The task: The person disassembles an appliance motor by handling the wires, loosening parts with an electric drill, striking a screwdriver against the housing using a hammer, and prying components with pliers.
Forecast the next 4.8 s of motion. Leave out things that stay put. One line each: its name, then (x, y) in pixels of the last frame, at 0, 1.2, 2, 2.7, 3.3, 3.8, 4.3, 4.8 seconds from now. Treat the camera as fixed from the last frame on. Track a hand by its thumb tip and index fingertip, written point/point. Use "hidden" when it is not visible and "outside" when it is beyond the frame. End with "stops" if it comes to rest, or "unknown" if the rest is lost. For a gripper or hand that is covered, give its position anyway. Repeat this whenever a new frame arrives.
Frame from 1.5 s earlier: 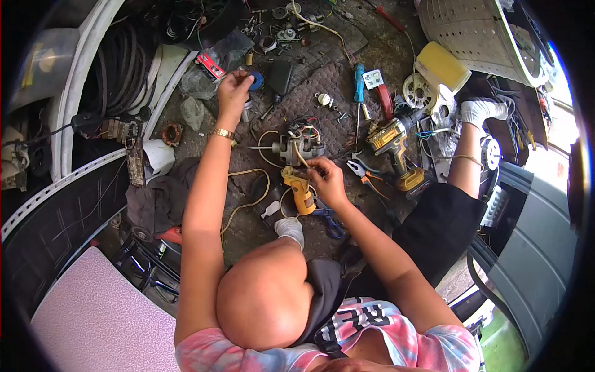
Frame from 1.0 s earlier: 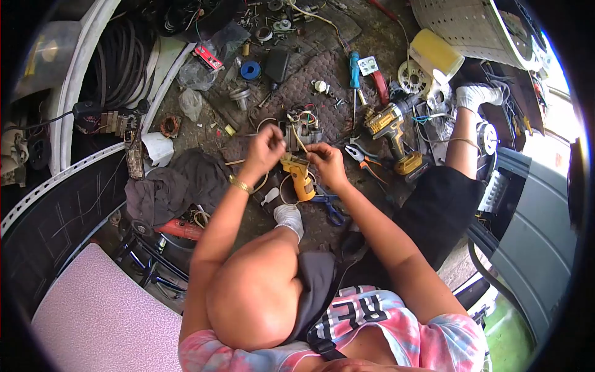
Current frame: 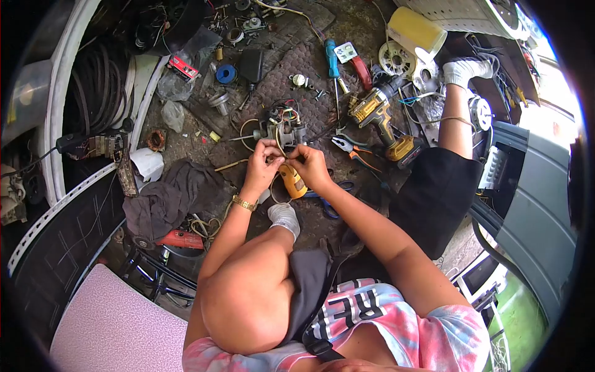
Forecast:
left hand: (282, 158)/(276, 145) (298, 143)/(289, 143) (279, 145)/(272, 134) (283, 145)/(277, 137) (286, 145)/(279, 144) (291, 150)/(285, 142) (290, 145)/(286, 133) (290, 145)/(290, 137)
right hand: (290, 161)/(292, 159) (294, 138)/(299, 138) (280, 140)/(296, 129) (301, 90)/(300, 91) (294, 146)/(293, 146) (299, 147)/(301, 147) (301, 143)/(302, 143) (302, 140)/(303, 143)

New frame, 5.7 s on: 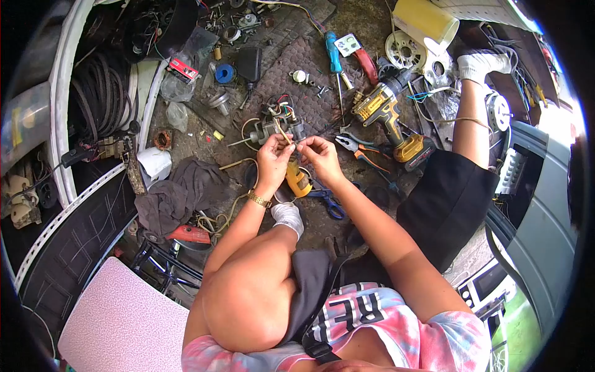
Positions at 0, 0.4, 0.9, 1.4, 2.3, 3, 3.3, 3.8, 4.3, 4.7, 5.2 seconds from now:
yellow and black cordless drill: (378, 104) (378, 104) (378, 104) (378, 104) (378, 104) (378, 104) (377, 103) (381, 149) (345, 156) (343, 154) (344, 145)
left hand: (293, 146)/(291, 138) (292, 146)/(288, 135) (292, 147)/(287, 137) (291, 146)/(286, 139) (290, 143)/(288, 128) (277, 144)/(275, 137) (274, 143)/(272, 137) stops
right hand: (299, 147)/(298, 148) (297, 146)/(297, 148) (298, 146)/(299, 146) (295, 143)/(296, 144) (295, 137)/(293, 142) (283, 146)/(284, 153) (381, 133)/(396, 100) (367, 166)/(365, 158) (337, 176)/(330, 164) (334, 175)/(329, 167) (337, 165)/(328, 158)

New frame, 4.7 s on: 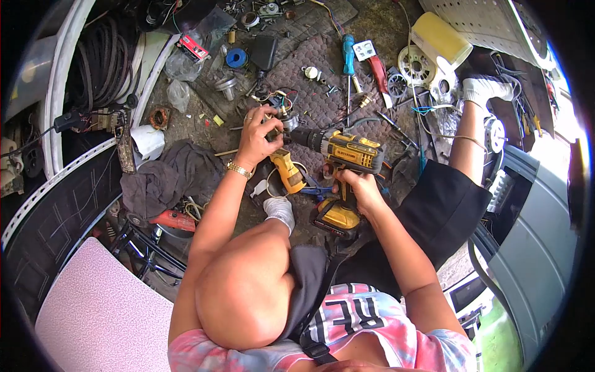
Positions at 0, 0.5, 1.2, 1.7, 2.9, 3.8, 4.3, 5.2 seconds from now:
appliance motor with yellow plastic housing: (277, 130) (277, 131) (282, 132) (280, 127) (287, 151) (255, 141) (262, 132) (306, 139)
yellow and black cordless drill: (350, 154) (351, 145) (365, 155) (388, 141) stops
left hand: (277, 135)/(277, 129) (277, 135)/(275, 126) (283, 134)/(277, 116) (277, 137)/(263, 108) (267, 163)/(267, 111) (231, 127)/(231, 115) (234, 148)/(219, 120) (286, 189)/(278, 161)
right hand: (339, 174)/(333, 165) (342, 164)/(334, 156) (355, 180)/(359, 158) (385, 160)/(402, 144) (310, 173)/(310, 147) (282, 156)/(297, 115) (278, 143)/(272, 117) (501, 175)/(504, 168)

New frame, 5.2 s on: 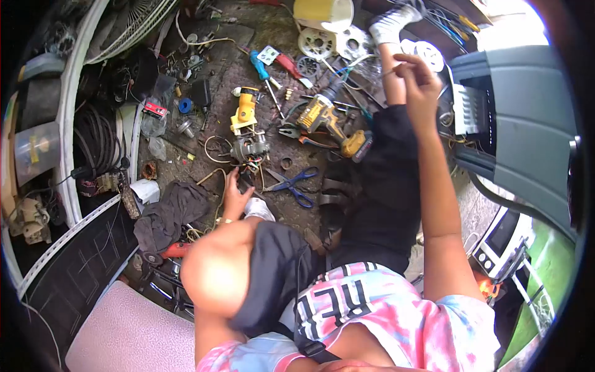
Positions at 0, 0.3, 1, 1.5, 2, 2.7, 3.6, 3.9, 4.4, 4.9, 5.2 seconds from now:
long screwdriver with dark teal handle: hidden (425, 119) (425, 119) (425, 119) (425, 119) (425, 119) (424, 117) (435, 136) (332, 167) (312, 144) (312, 139)
left hand: (253, 189)/(238, 168) (192, 197)/(186, 183) (168, 290)/(163, 282) (257, 311)/(251, 308) (270, 316)/(272, 317) (240, 311)/(242, 311) (230, 167)/(228, 149) (251, 166)/(228, 142) (263, 155)/(231, 140) (253, 150)/(232, 135) (253, 150)/(232, 135)
right hand: (401, 67)/(398, 58) (485, 141)/(487, 133) outside outside outside (414, 307)/(412, 313) (417, 111)/(436, 109) (430, 142)/(436, 133) (356, 180)/(346, 161) (333, 148)/(324, 137) (333, 145)/(324, 135)

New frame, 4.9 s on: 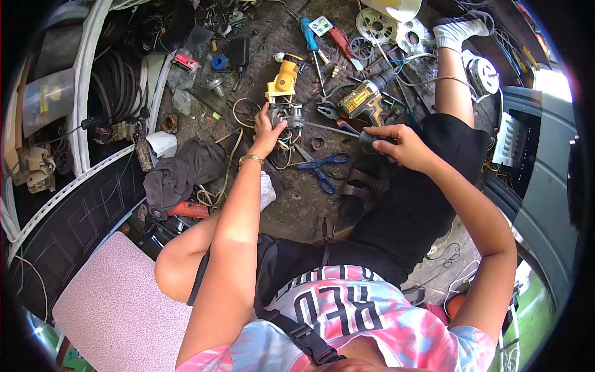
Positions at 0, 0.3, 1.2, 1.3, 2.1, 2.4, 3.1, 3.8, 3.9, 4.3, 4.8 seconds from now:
long screwdriver with dark teal handle: (356, 136) (356, 133) (356, 134) (356, 134) (355, 141) (355, 144) (355, 126) (358, 118) (358, 117) (366, 86) (386, 73)
right hand: (377, 145)/(368, 129) (376, 141)/(368, 128) (378, 141)/(369, 128) (378, 141)/(369, 128) (374, 151)/(366, 143) (372, 153)/(365, 141) (375, 127)/(365, 123) (376, 121)/(362, 106) (373, 120)/(367, 107) (380, 109)/(380, 93) (402, 101)/(400, 97)

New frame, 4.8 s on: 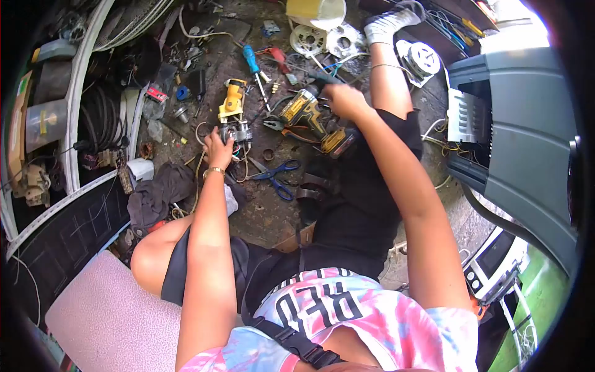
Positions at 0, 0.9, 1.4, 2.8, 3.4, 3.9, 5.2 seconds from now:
long screwdriver with dark teal handle: (321, 80) (323, 57) stops
screwdriver with bright blue handle: (253, 65) (253, 65) (253, 65) (253, 65) (253, 65) (253, 65) (228, 48)
thin screwdriver with long silver shaft: hidden hidden hidden hidden hidden (293, 151) (309, 154)
left hand: (231, 139)/(215, 127) (237, 141)/(214, 127) (293, 153)/(289, 124) (307, 188)/(307, 184) (332, 168)/(337, 159) (332, 178)/(330, 175) (250, 75)/(248, 75)
right hand: (331, 100)/(330, 97) (445, 38)/(452, 33) (385, 142)/(391, 128) (407, 17)/(407, 12) (395, 186)/(399, 184) (394, 191)/(396, 188) (464, 156)/(465, 158)

